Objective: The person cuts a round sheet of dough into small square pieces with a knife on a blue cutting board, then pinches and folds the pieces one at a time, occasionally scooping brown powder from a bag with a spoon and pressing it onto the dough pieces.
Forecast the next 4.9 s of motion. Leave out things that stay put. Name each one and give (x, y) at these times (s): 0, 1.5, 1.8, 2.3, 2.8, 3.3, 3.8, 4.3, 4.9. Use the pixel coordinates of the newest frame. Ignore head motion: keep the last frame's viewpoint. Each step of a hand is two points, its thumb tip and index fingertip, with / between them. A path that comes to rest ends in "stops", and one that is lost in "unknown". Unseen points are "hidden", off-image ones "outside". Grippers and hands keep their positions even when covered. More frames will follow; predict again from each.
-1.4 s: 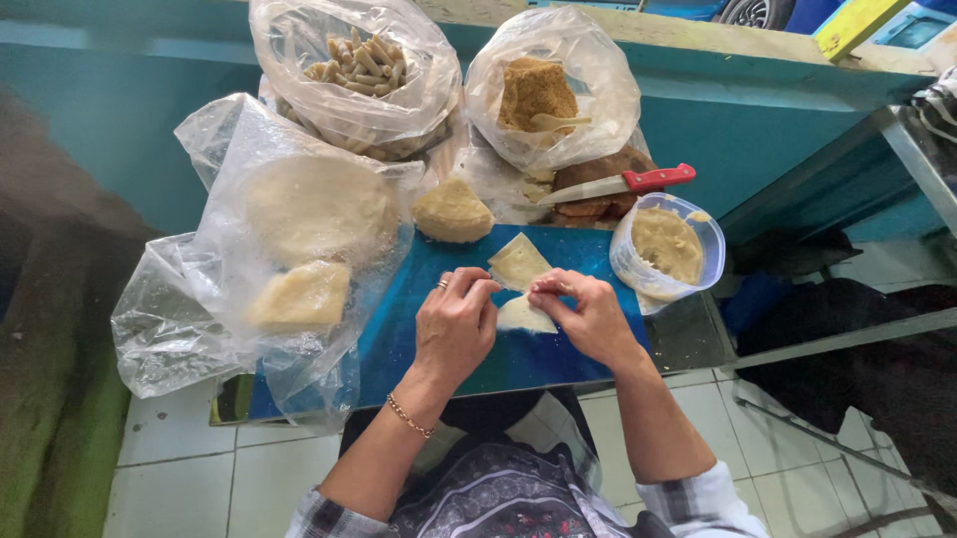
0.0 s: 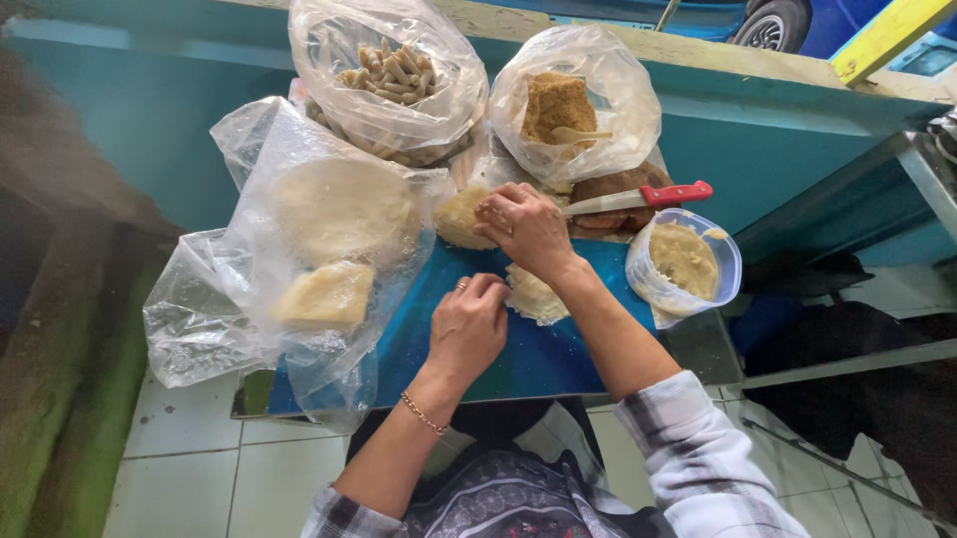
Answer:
thin stack of dough wrappers: (467, 211) (506, 302) (519, 336) (524, 349) (488, 357) (486, 350) (499, 350) (499, 353) (493, 357)
dough wrapper piece: hidden hidden hidden hidden (575, 308) (539, 311) stops
left hand: (499, 306)/(504, 296) (504, 312)/(509, 311) (523, 352)/(519, 340) (524, 356)/(514, 350) (485, 360)/(481, 352) (484, 359)/(479, 348) (493, 359)/(494, 356) (502, 368)/(495, 361) (479, 360)/(482, 356)
right hand: (474, 229)/(482, 211) (522, 326)/(528, 311) (546, 344)/(537, 340) (548, 350)/(543, 345) (593, 310)/(595, 302) (546, 340)/(538, 323) (546, 334)/(546, 316) (516, 362)/(515, 352) (605, 320)/(601, 315)

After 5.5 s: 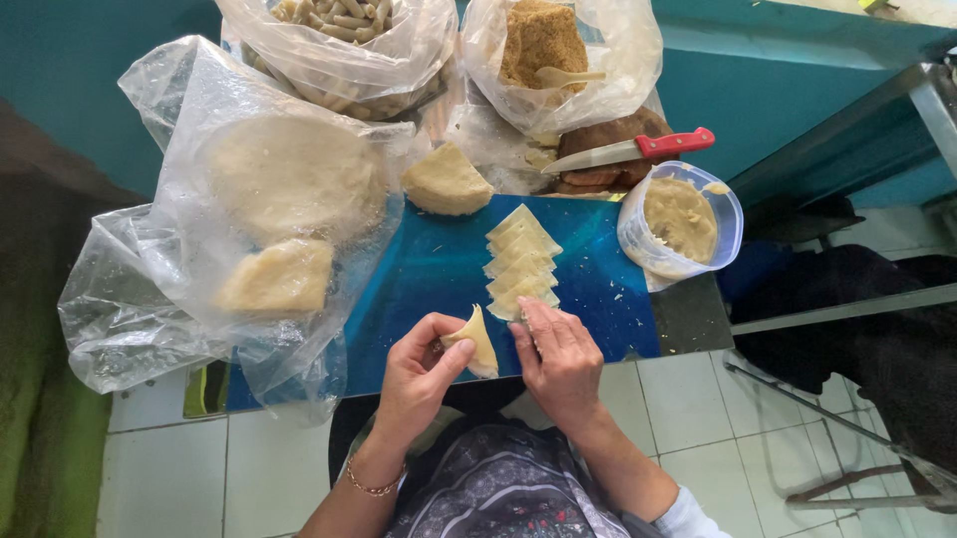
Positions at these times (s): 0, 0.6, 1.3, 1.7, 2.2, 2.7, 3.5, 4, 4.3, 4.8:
thin stack of dough wrappers: (476, 341) (482, 337) (475, 346) (463, 332) (466, 337) (486, 351) (456, 340) (479, 337) (493, 342) (445, 166)
dough wrapper piece: hidden hidden (518, 333) (551, 297) (514, 322) (520, 316) stops
left hand: (468, 344)/(472, 337) (484, 350)/(481, 341) (470, 348)/(468, 336) (456, 334)/(453, 323) (467, 339)/(462, 330) (477, 353)/(480, 344) (438, 338)/(437, 327) (449, 338)/(452, 327) (467, 344)/(471, 331) (449, 300)/(448, 284)
right hand: (518, 324)/(524, 298) (510, 349)/(503, 340) (541, 328)/(536, 311) (564, 311)/(570, 296) (511, 357)/(514, 329) (514, 347)/(510, 341) (510, 366)/(510, 348) (526, 351)/(523, 336) (522, 336)/(514, 314) (449, 142)/(446, 136)

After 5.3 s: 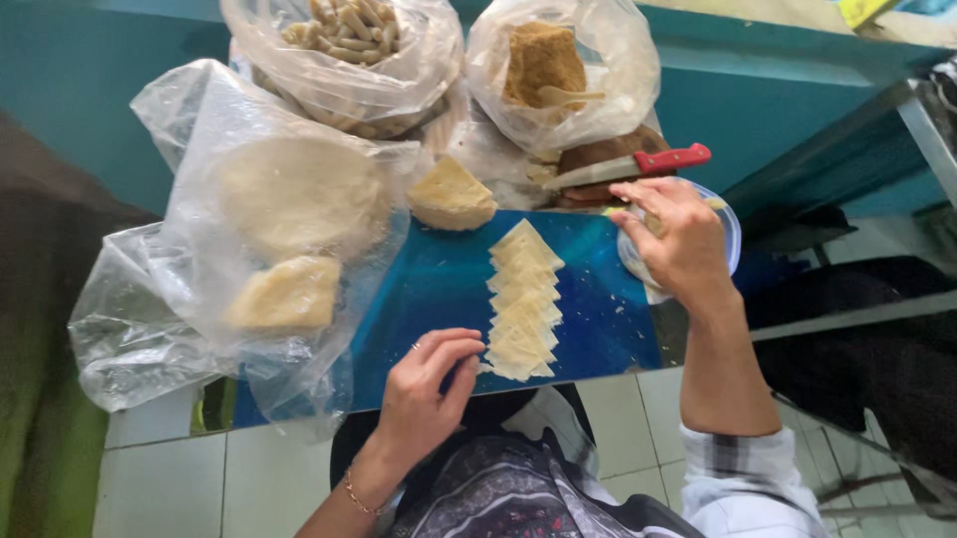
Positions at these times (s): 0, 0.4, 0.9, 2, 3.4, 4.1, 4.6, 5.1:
left hand: (475, 359)/(476, 347) (489, 369)/(492, 358) (520, 361)/(524, 351) (646, 207)/(640, 213) (503, 386)/(503, 377) (509, 345)/(512, 319) (501, 287)/(514, 263) (495, 292)/(516, 265)
right hand: (611, 217)/(614, 187) (677, 296)/(680, 270) (650, 300)/(653, 265) (647, 293)/(659, 263) (564, 314)/(511, 315) (575, 255)/(513, 247) (567, 242)/(514, 221) (545, 242)/(527, 188)

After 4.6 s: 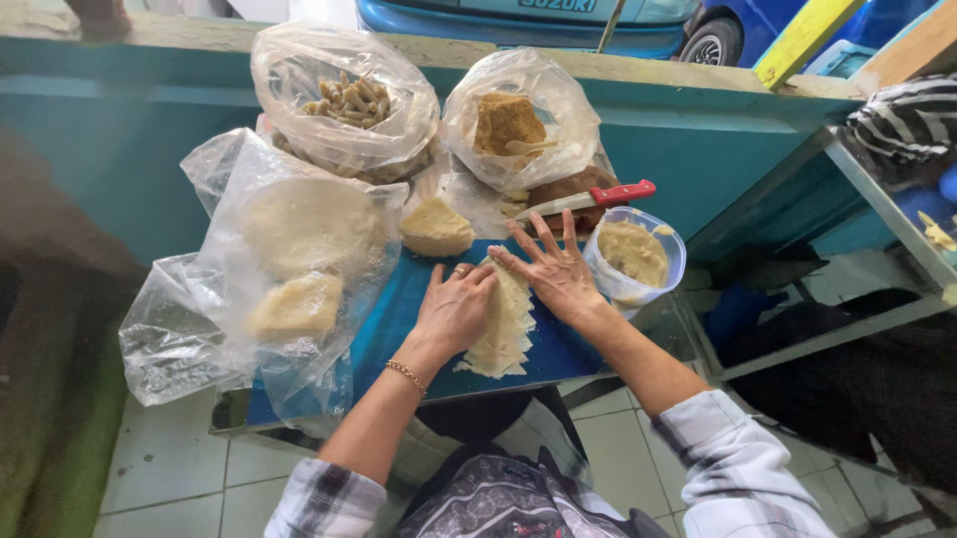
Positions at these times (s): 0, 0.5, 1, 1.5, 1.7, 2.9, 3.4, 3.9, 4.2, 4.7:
left hand: (480, 301)/(491, 281) (475, 306)/(492, 283) (476, 306)/(490, 285) (479, 298)/(493, 279) (483, 289)/(496, 269) (601, 263)/(600, 259) (605, 270)/(603, 264) (607, 269)/(601, 262) (581, 276)/(590, 223) (464, 344)/(466, 328)
right hand: (537, 264)/(489, 248) (516, 263)/(498, 218) (515, 298)/(527, 249) (516, 297)/(541, 255) (520, 367)/(512, 303) (610, 291)/(641, 254) (660, 296)/(659, 257) (631, 325)/(655, 275) (643, 297)/(642, 264) (525, 134)/(529, 139)

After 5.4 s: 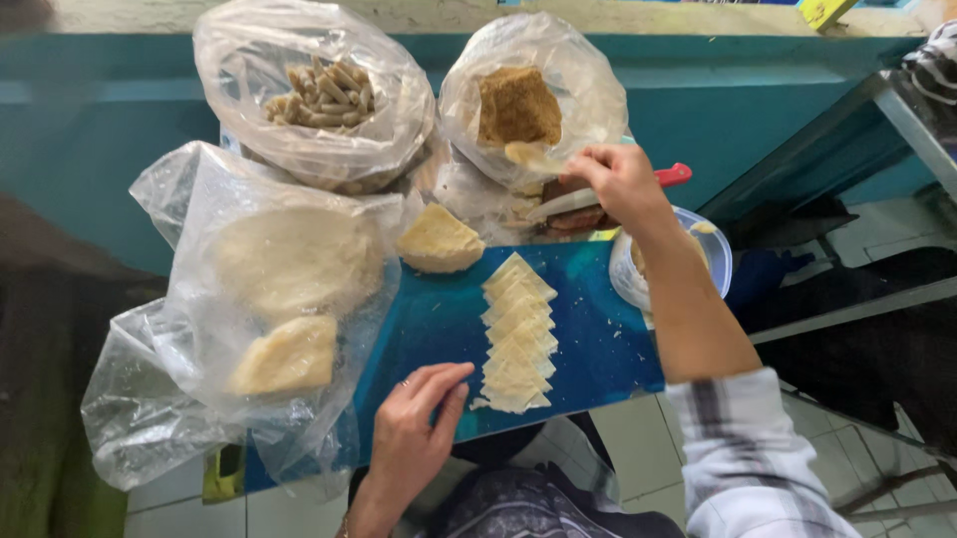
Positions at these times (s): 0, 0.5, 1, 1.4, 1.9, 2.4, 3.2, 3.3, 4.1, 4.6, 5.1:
small plastic spoon: (541, 158) (547, 387) (541, 384) (546, 384) (581, 162) (533, 145) stops
left hand: (464, 387)/(466, 368) (508, 418)/(516, 391) (498, 425)/(513, 393) (500, 430)/(521, 393) (477, 413)/(470, 392) (483, 403)/(476, 400) (506, 417)/(504, 403) (508, 422)/(507, 404) (507, 397)/(503, 393) (506, 388)/(499, 383) (512, 389)/(507, 385)
right hand: (576, 167)/(572, 179) (576, 385)/(574, 377) (574, 393)/(571, 381) (576, 390)/(575, 378) (617, 172)/(611, 180) (536, 293)/(541, 290) (543, 411)/(544, 398) (536, 414)/(538, 394) (521, 404)/(520, 388) (522, 385)/(526, 374) (521, 384)/(524, 375)

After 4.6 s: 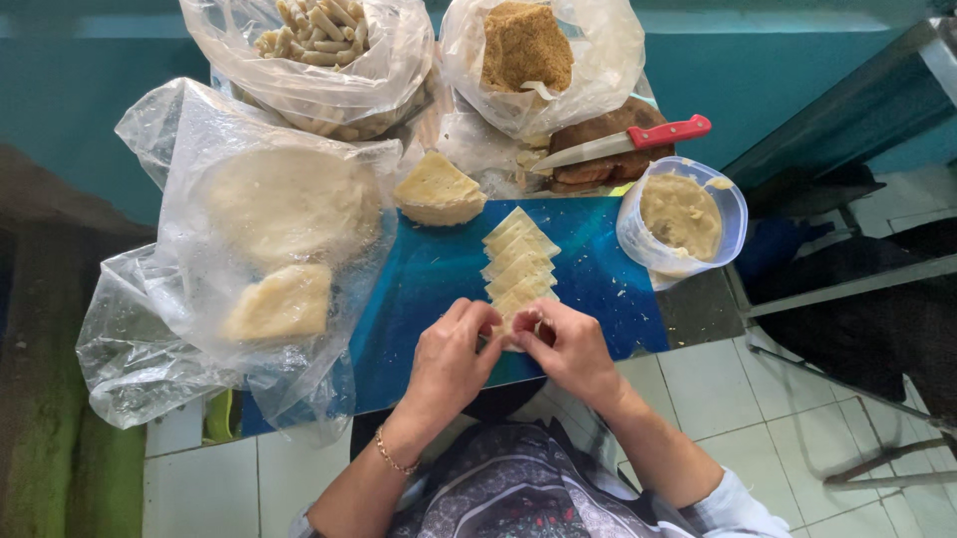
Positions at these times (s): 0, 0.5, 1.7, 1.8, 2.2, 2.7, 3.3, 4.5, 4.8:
small plastic spoon: (538, 90) (538, 90) (538, 90) (538, 90) (538, 90) (533, 85) (527, 79) (520, 77) (551, 77)
dough wrapper piece: (505, 335) (510, 332) (512, 322) (513, 323) (517, 320) outside hidden hidden hidden
left hand: (500, 338)/(493, 333) (506, 339)/(501, 335) (503, 322)/(501, 307) (498, 331)/(497, 297) (484, 338)/(489, 326) (483, 335)/(481, 325) (478, 342)/(482, 326) (475, 324)/(474, 309) (476, 325)/(476, 313)
right hand: (517, 336)/(522, 326) (515, 335)/(520, 326) (522, 330)/(520, 311) (523, 328)/(519, 313) (512, 315)/(517, 296) outside (545, 111)/(529, 79) (539, 60)/(541, 69) (569, 66)/(572, 75)

